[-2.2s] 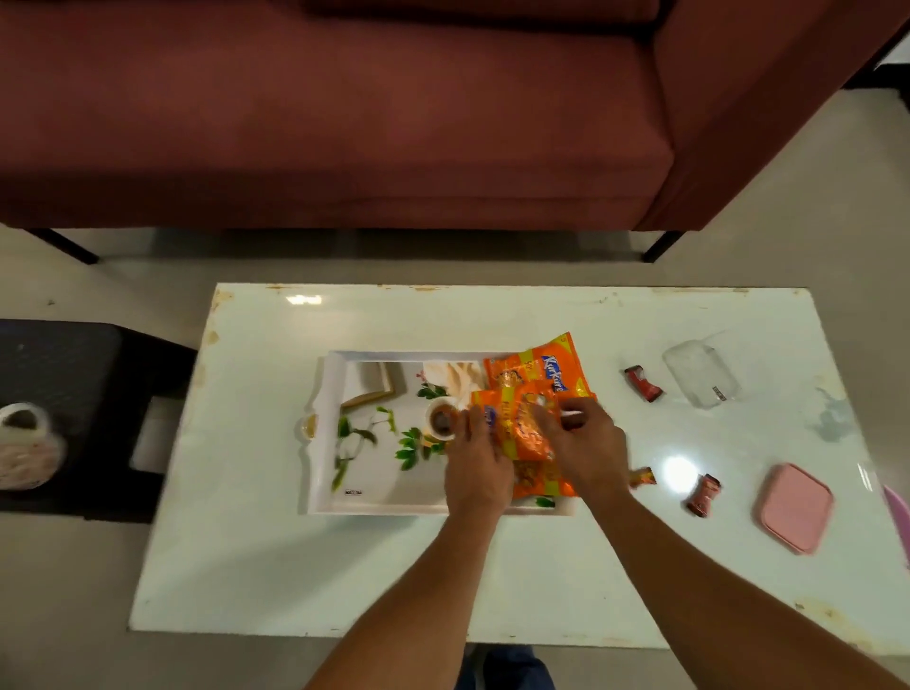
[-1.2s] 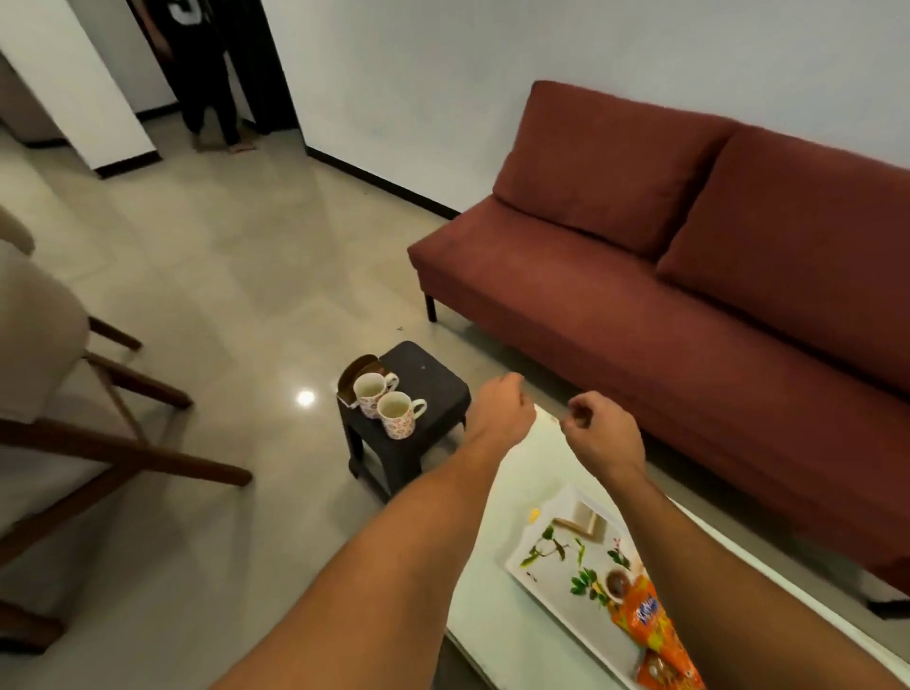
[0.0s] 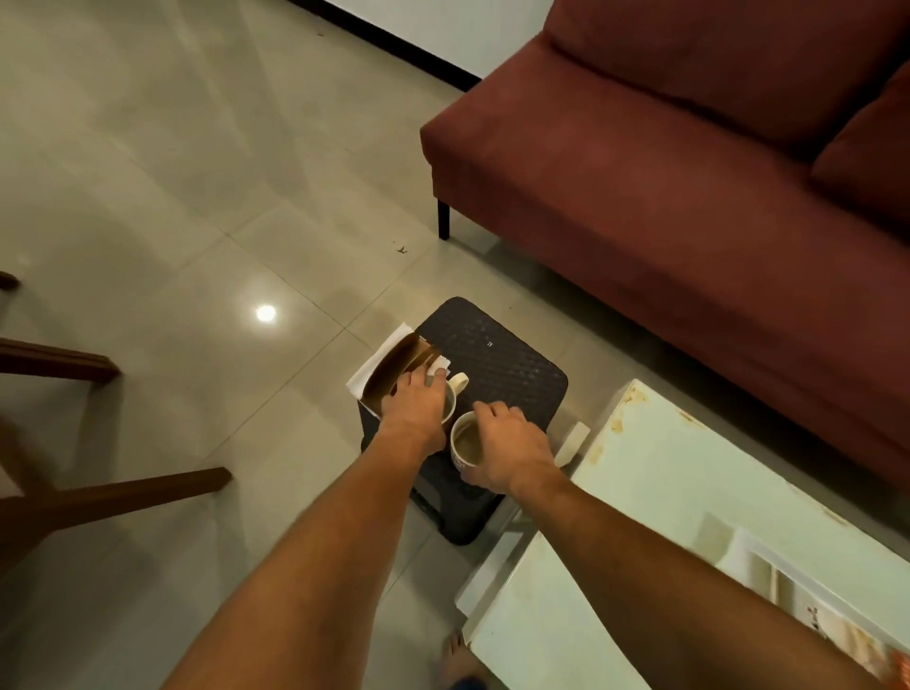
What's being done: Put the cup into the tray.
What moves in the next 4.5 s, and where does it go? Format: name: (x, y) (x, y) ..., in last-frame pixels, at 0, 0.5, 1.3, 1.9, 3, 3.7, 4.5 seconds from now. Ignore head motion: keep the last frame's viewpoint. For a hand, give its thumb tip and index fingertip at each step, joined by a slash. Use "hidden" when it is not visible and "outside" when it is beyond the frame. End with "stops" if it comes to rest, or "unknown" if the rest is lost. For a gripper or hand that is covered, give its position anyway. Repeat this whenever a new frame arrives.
white floral mug: (444, 401) (448, 400) (793, 594) outside outside outside outside
white floral mug: (471, 441) (474, 438) (891, 621) (875, 645) (874, 643) (874, 647) (886, 661)
left hand: (440, 437)/(439, 366) (451, 430)/(445, 370) (781, 632)/(817, 565) outside/(864, 689) outside outside outside/(909, 686)
right hand: (463, 477)/(475, 407) (465, 468)/(478, 407) (902, 666)/outside (884, 681)/outside (881, 675)/outside (884, 683)/outside outside

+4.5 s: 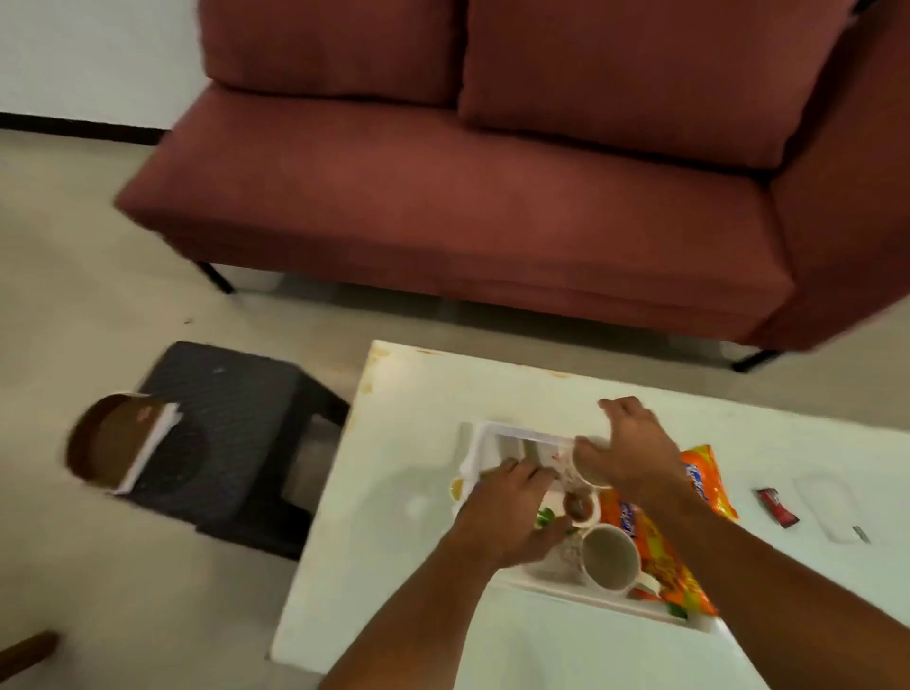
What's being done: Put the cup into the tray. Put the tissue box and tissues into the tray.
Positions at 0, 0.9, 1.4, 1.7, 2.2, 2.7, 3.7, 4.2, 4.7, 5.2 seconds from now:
brown wooden tissue holder: (114, 438) (126, 429) (147, 430) (133, 431) (355, 401) (505, 487) stops
left hand: (566, 517)/(553, 474) (10, 429)/(16, 422) (55, 434)/(67, 431) (44, 428)/(58, 427) (307, 393)/(314, 391) (493, 481)/(494, 478) (427, 427)/(422, 412) (83, 426)/(86, 416) (88, 436)/(86, 429) (99, 436)/(103, 438)
right hand: (575, 439)/(600, 402) (65, 430)/(76, 438) (68, 435)/(92, 450) (71, 422)/(81, 445) (330, 384)/(339, 404) (520, 485)/(518, 500) (471, 448)/(480, 437) (124, 452)/(133, 442) (110, 447)/(143, 447) (111, 447)/(133, 447)

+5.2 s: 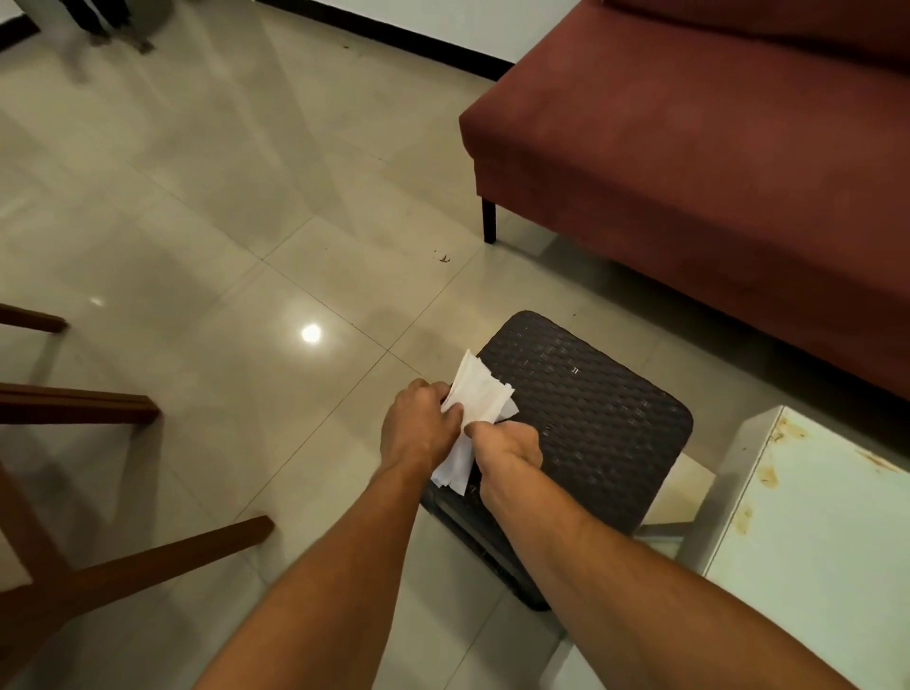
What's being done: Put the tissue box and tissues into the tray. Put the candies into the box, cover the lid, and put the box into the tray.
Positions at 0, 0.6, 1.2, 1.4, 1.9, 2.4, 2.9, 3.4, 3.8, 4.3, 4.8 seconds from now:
stack of white tissues: (471, 417) (639, 443) outside outside outside outside outside stops
left hand: (454, 403)/(450, 403) (637, 479)/(636, 479) outside outside outside outside unknown
right hand: (468, 425)/(479, 430) (659, 464)/(654, 464) outside outside outside outside unknown

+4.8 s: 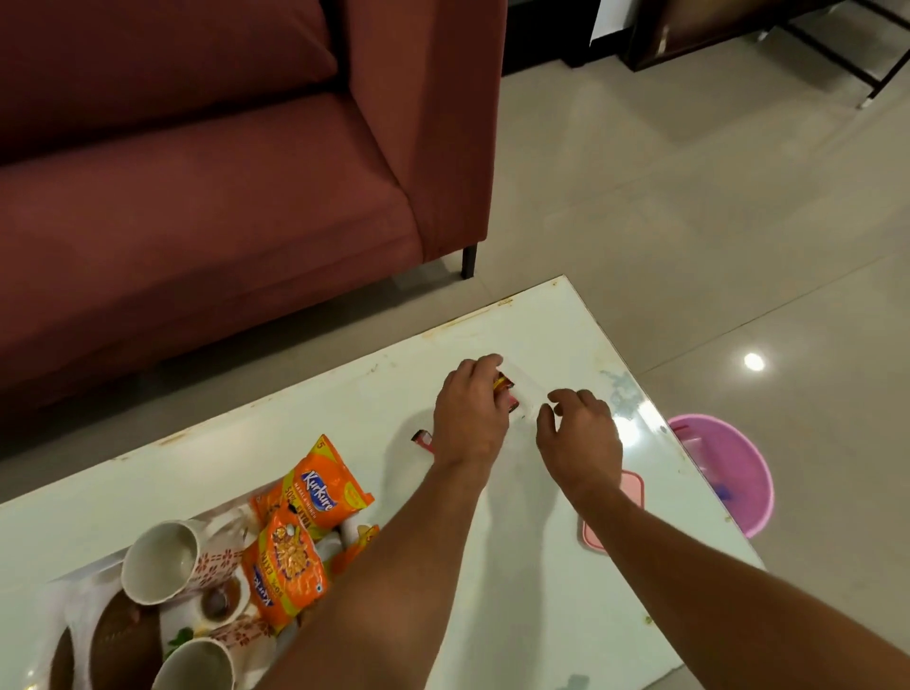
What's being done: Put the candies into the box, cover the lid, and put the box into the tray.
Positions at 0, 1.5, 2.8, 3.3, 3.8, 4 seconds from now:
brown and gold wrapped candy: (502, 383) (518, 395) hidden hidden hidden hidden
clear plastic box: (518, 391) (518, 391) (498, 393) (498, 398) (496, 395) (481, 431)
pink plastic lid: (614, 509) (608, 497) (505, 385) (505, 389) (502, 386) (482, 426)
left hand: (511, 386)/(496, 354) (460, 393)/(454, 384) (473, 369)/(470, 359) (468, 374)/(468, 365) (473, 376)/(470, 368) (452, 393)/(456, 386)
right hand: (549, 407)/(553, 397) (575, 508)/(638, 493) (490, 423)/(529, 373) (491, 431)/(525, 375) (488, 409)/(526, 376) (506, 420)/(508, 406)

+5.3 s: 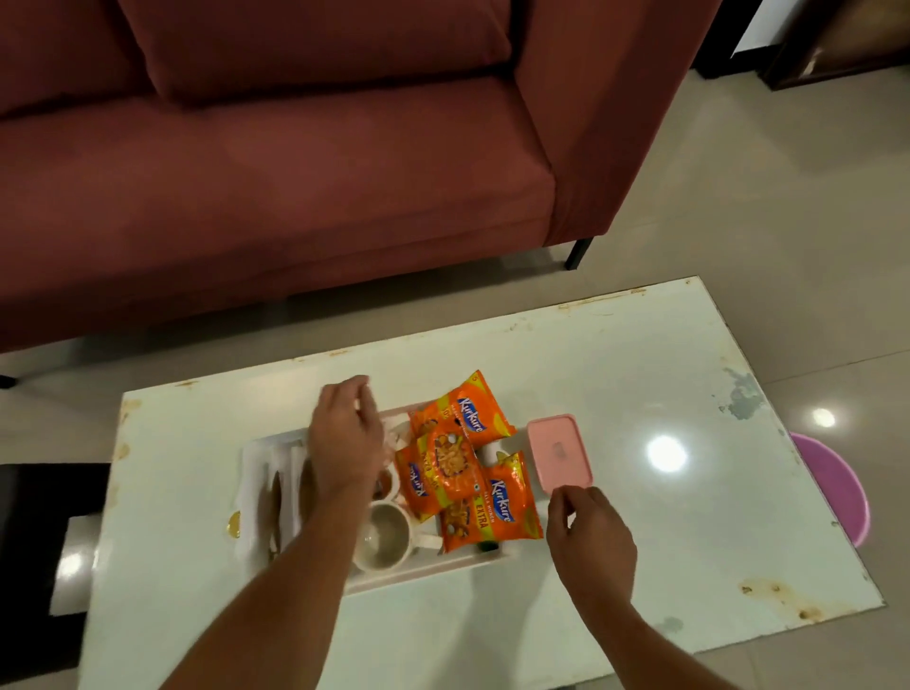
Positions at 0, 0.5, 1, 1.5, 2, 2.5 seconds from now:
left hand: (361, 389)/(362, 377) (208, 536)/(224, 551) (229, 522)/(233, 516) (228, 526)/(233, 520) (231, 530)/(235, 527) (215, 536)/(229, 544)
right hand: (561, 497)/(559, 509) (524, 508)/(509, 507) (507, 486)/(499, 502) (512, 488)/(501, 512) (517, 481)/(504, 516) (532, 455)/(577, 443)

